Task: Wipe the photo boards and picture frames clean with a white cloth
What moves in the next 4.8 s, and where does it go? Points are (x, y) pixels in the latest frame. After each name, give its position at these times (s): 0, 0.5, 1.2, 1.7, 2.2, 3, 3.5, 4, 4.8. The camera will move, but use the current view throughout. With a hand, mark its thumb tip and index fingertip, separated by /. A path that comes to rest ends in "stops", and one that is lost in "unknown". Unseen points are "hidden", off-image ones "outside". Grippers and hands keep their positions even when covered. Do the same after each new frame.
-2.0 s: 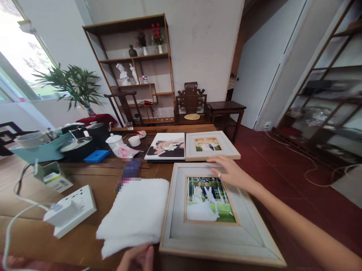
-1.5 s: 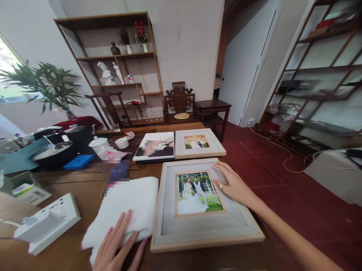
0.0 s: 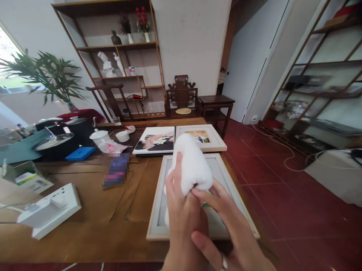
white folded cloth: (191, 166) (212, 185) (228, 180) (221, 168) (233, 155) (229, 211) (214, 158) (221, 203) (221, 216)
left hand: (194, 186)/(199, 174) (252, 211)/(255, 191) (164, 197)/(167, 180) (162, 200)/(173, 184) (163, 192)/(170, 178) stops
right hand: (202, 231)/(201, 198) (244, 200)/(229, 179) (244, 204)/(242, 209) (228, 187)/(217, 185) (231, 170)/(229, 172) (224, 242)/(215, 238) (206, 170)/(201, 165) (212, 240)/(200, 224) (209, 259)/(197, 238)

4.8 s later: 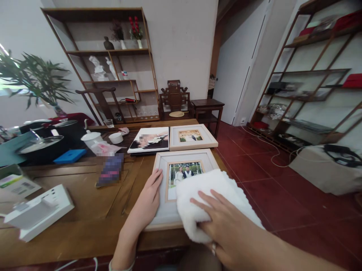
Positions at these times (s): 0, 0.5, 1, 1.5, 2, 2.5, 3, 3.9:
white folded cloth: (214, 201) (204, 154) (205, 203) (197, 156) (197, 197) (187, 194) (224, 184) (200, 153)
left hand: (157, 186)/(164, 174) (157, 187)/(167, 174) (158, 188)/(166, 174) (158, 187)/(167, 175) (160, 186)/(167, 175) (160, 181)/(165, 172) (165, 186)/(168, 176) (165, 186)/(169, 177)
right hand: (204, 239)/(193, 223) (197, 169)/(189, 164) (194, 242)/(184, 226) (189, 171)/(182, 165) (196, 230)/(187, 229) (176, 228)/(172, 221) (225, 207)/(214, 205) (199, 166)/(190, 165)

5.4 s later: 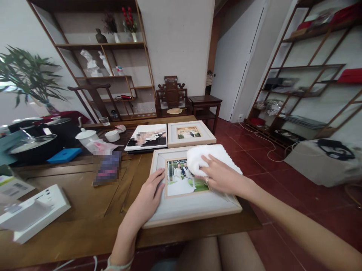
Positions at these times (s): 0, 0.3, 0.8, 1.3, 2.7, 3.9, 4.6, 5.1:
white folded cloth: (212, 160) (216, 182) (207, 155) (207, 157) (209, 176) (204, 180) (204, 201) (192, 154)
right hand: (203, 176)/(199, 177) (206, 204)/(203, 198) (202, 171)/(195, 170) (203, 173)/(194, 170) (209, 198)/(200, 200) (198, 204)/(188, 196) (198, 238)/(188, 227) (187, 170)/(179, 164)

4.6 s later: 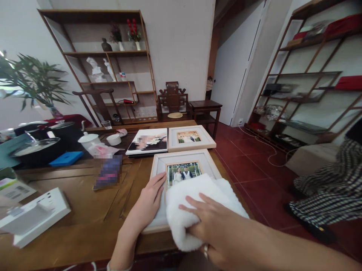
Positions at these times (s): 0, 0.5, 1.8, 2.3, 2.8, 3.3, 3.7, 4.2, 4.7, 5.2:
white folded cloth: (204, 206) (192, 158) (210, 156) (181, 172) (218, 182) (207, 159) (219, 186) (206, 157) (213, 186) (206, 166)
right hand: (197, 245)/(187, 233) (187, 175)/(179, 169) (207, 169)/(201, 171) (175, 195)/(168, 192) (215, 206)/(202, 200) (212, 178)/(197, 174) (216, 211)/(200, 201) (204, 173)/(193, 169) (210, 211)/(196, 203) (204, 186)/(192, 182)

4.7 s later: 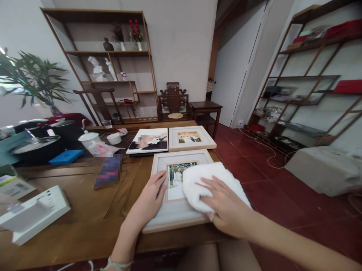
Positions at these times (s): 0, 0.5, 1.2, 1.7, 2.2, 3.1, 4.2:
white folded cloth: (213, 186) (206, 166) (205, 153) (209, 205) (205, 161) (207, 157) (204, 178)
right hand: (210, 211)/(197, 203) (204, 186)/(193, 181) (202, 167)/(192, 164) (208, 245)/(190, 231) (202, 178)/(192, 173) (202, 174)/(193, 169) (191, 202)/(187, 196)

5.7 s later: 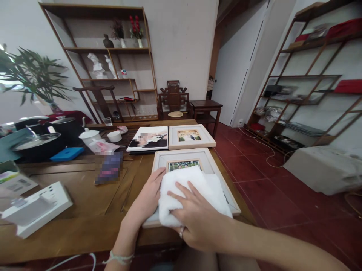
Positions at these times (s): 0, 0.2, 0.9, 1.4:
white folded cloth: (191, 196) (209, 193) (183, 153) (212, 154)
right hand: (177, 227)/(172, 218) (200, 222)/(190, 217) (183, 166)/(171, 161) (217, 165)/(209, 167)

